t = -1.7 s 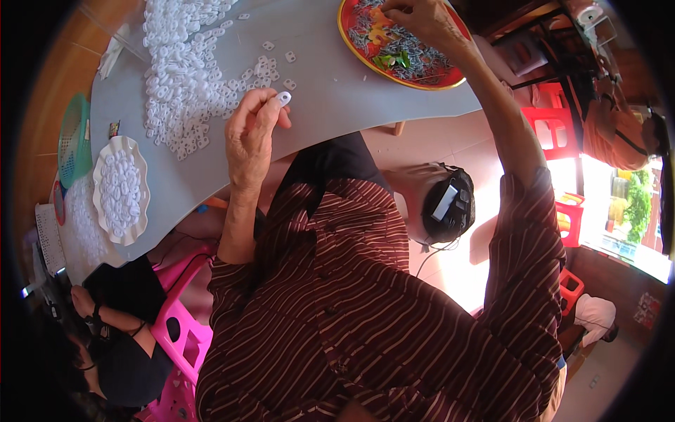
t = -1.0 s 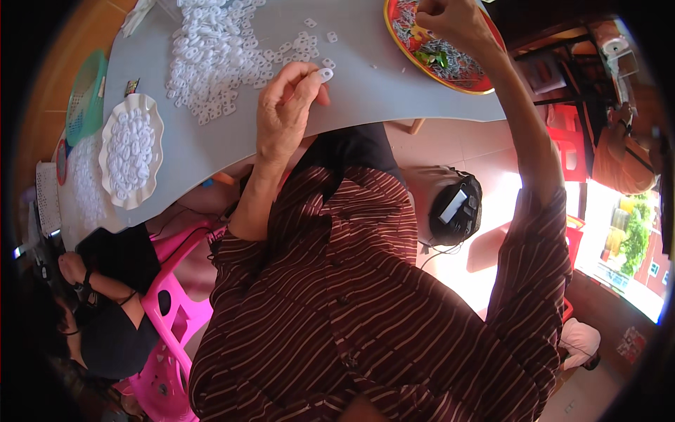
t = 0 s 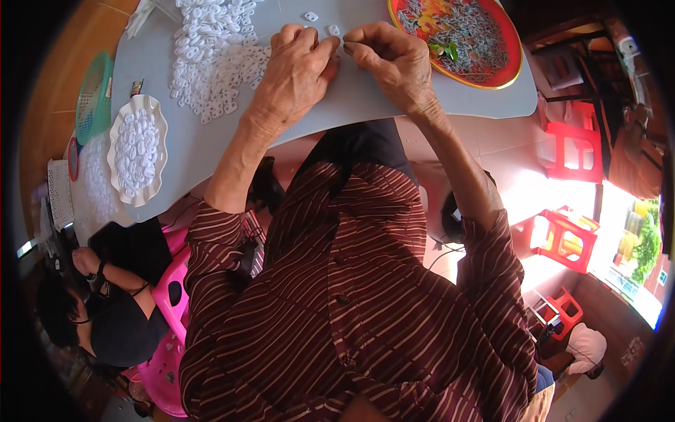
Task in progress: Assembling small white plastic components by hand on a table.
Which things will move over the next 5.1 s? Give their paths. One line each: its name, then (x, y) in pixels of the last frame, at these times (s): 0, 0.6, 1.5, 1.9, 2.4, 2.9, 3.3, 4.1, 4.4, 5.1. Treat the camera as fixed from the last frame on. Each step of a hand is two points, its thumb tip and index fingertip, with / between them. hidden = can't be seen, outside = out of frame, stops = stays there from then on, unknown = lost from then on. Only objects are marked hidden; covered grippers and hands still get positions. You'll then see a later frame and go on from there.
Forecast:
flat white plastic plate with holes: (331, 58) (331, 58) (331, 58) (368, 45) (353, 48) (335, 53) (331, 53) (335, 55) (332, 54) (325, 58)
small metal spring: (344, 41) (347, 41) hidden hidden (364, 34) (349, 39) (337, 44) hidden hidden hidden
left hand: (329, 61)/(334, 46) (335, 64)/(340, 50) (350, 56)/(352, 48) (360, 53)/(365, 41) (355, 51)/(355, 42) (328, 50)/(331, 40) (326, 50)/(327, 42) (330, 50)/(325, 24) (330, 49)/(327, 20) (323, 53)/(323, 29)
right hand: (353, 50)/(351, 40) (357, 48)/(356, 39) (372, 38)/(370, 30) (379, 37)/(378, 29) (374, 37)/(373, 28) (354, 42)/(347, 41) (348, 45)/(345, 33) (346, 46)/(345, 37) (345, 45)/(340, 50) (338, 56)/(336, 50)

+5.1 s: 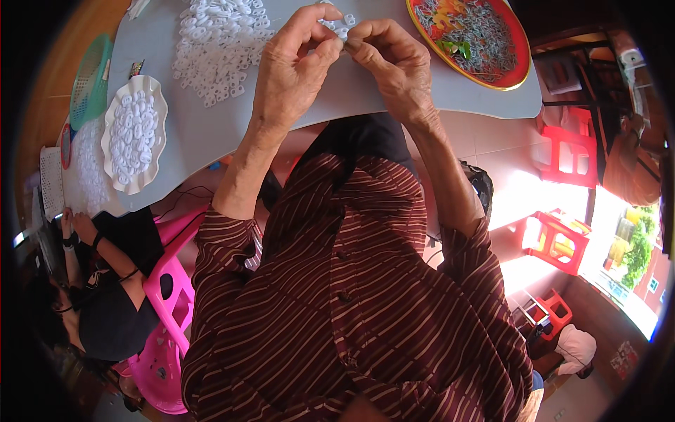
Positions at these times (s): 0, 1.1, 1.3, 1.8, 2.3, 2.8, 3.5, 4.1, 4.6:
left hand: (339, 41)/(341, 17) (332, 41)/(342, 42) (333, 42)/(343, 46) (336, 41)/(343, 50) (336, 45)/(342, 50) (343, 48)/(347, 52) (354, 56)/(355, 60) (345, 52)/(352, 57) (343, 52)/(349, 63)
right hand: (354, 45)/(352, 39) (355, 43)/(356, 25) (356, 43)/(357, 25) (356, 44)/(361, 23) (355, 45)/(356, 35) (355, 42)/(355, 50) (360, 36)/(361, 52) (363, 41)/(356, 46) (366, 45)/(358, 35)

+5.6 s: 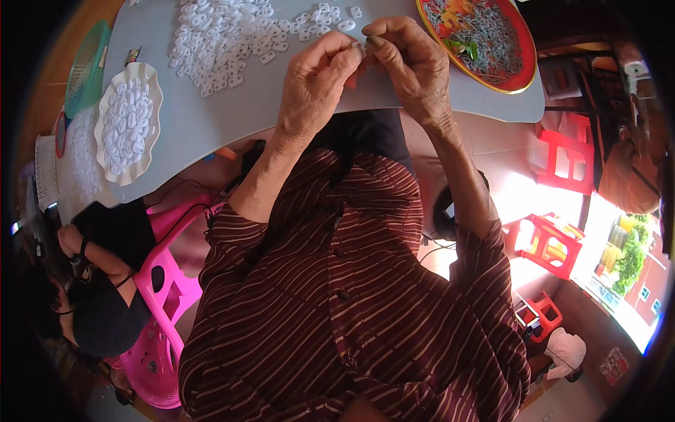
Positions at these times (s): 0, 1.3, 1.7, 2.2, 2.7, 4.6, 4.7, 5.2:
flat white plastic plate with holes: (359, 47) (358, 45) (358, 45) (360, 46) (361, 46) (363, 56) (365, 60) (380, 44)
left hand: (357, 51)/(359, 59) (358, 48)/(362, 58) (359, 49)/(359, 55) (360, 50)/(363, 58) (359, 49)/(363, 56) (348, 50)/(363, 64) (348, 54)/(363, 70) (343, 27)/(345, 17)
right hand: (371, 43)/(369, 35) (372, 46)/(368, 49) (371, 42)/(367, 46) (373, 45)/(370, 45) (374, 42)/(369, 44) (369, 63)/(361, 47) (366, 68)/(360, 55) (376, 47)/(372, 45)

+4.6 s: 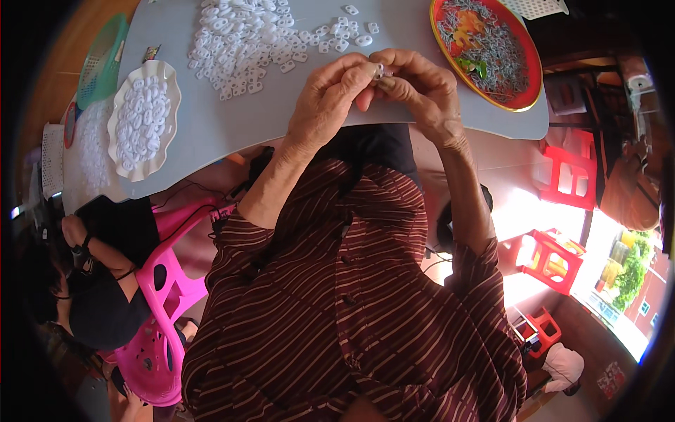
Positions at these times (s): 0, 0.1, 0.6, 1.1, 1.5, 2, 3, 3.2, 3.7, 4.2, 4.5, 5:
white oval plastic cap: (364, 40) (364, 40) (364, 46) (364, 51) (375, 54) (371, 43) (385, 42) (384, 43) (381, 49) (379, 53) stops
flat white plastic plate with holes: (379, 71) (380, 75) (395, 60) (402, 52) (395, 53) (385, 54) (392, 50) (390, 49) (383, 55) (380, 62) (381, 59) (378, 65)
left hand: (366, 65)/(379, 78) (365, 68)/(378, 84) (360, 41)/(362, 31) (357, 53)/(360, 39) (371, 56)/(369, 48) (360, 39)/(368, 32) (377, 25)/(376, 18) (382, 47)/(376, 47) (372, 46)/(367, 49) stops
right hand: (385, 77)/(377, 62) (382, 83)/(376, 69) (391, 63)/(387, 60) (399, 52)/(389, 50) (394, 55)/(384, 49) (386, 59)/(379, 49) (395, 53)/(390, 53) (392, 54)/(388, 54) (383, 62)/(386, 45) (375, 67)/(381, 44) (380, 67)/(385, 46) (373, 71)/(377, 49)

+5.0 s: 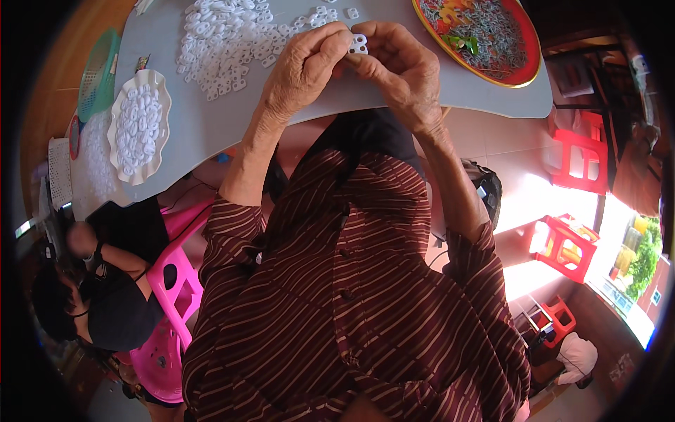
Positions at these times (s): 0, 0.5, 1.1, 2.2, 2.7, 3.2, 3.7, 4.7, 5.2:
white oval plastic cap: (359, 40) (360, 48) (362, 54) hidden hidden hidden hidden hidden hidden
white oval plastic cap: hidden hidden hidden outside (283, 4) (305, 6) stops
flat white plastic plate with holes: hidden hidden hidden hidden hidden outside outside (292, 20) (306, 29)
left hand: (347, 35)/(347, 40) (351, 41)/(349, 46) (353, 46)/(348, 58) (327, 56)/(332, 67) (339, 64)/(341, 75) (335, 62)/(335, 73) (337, 60)/(339, 71) (288, 22)/(292, 26) (308, 31)/(314, 36)
right hand: (355, 56)/(358, 34) (351, 63)/(362, 45) (354, 65)/(367, 57) outside outside outside outside (306, 19)/(307, 23) (319, 24)/(317, 27)

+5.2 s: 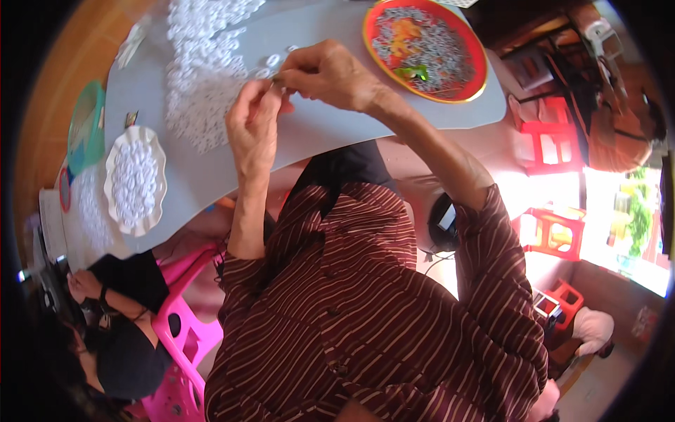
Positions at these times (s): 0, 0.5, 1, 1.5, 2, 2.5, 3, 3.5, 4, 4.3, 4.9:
flat white plastic plate with holes: (276, 82) (302, 107) (302, 110) (306, 110) (307, 109) (303, 105) stops
small metal spring: hidden hidden hidden hidden (404, 27) (313, 88) (311, 95) (311, 95) (313, 99) (309, 99) (307, 98)
left hand: (279, 85)/(284, 88) (298, 108)/(301, 107) (300, 111)/(300, 109) (302, 111)/(302, 110) (302, 111)/(302, 111) (299, 105)/(302, 107) (304, 103)/(305, 106) (306, 102)/(307, 106) (312, 108)/(314, 111) (308, 108)/(312, 108) (304, 106)/(308, 106)
right hand: (287, 77)/(286, 79) (408, 32)/(407, 30) (411, 27)/(415, 26) (406, 33)/(408, 28) (408, 28)/(408, 26) (322, 92)/(314, 85) (316, 92)/(310, 75) (317, 96)/(314, 79) (315, 97)/(315, 98) stops

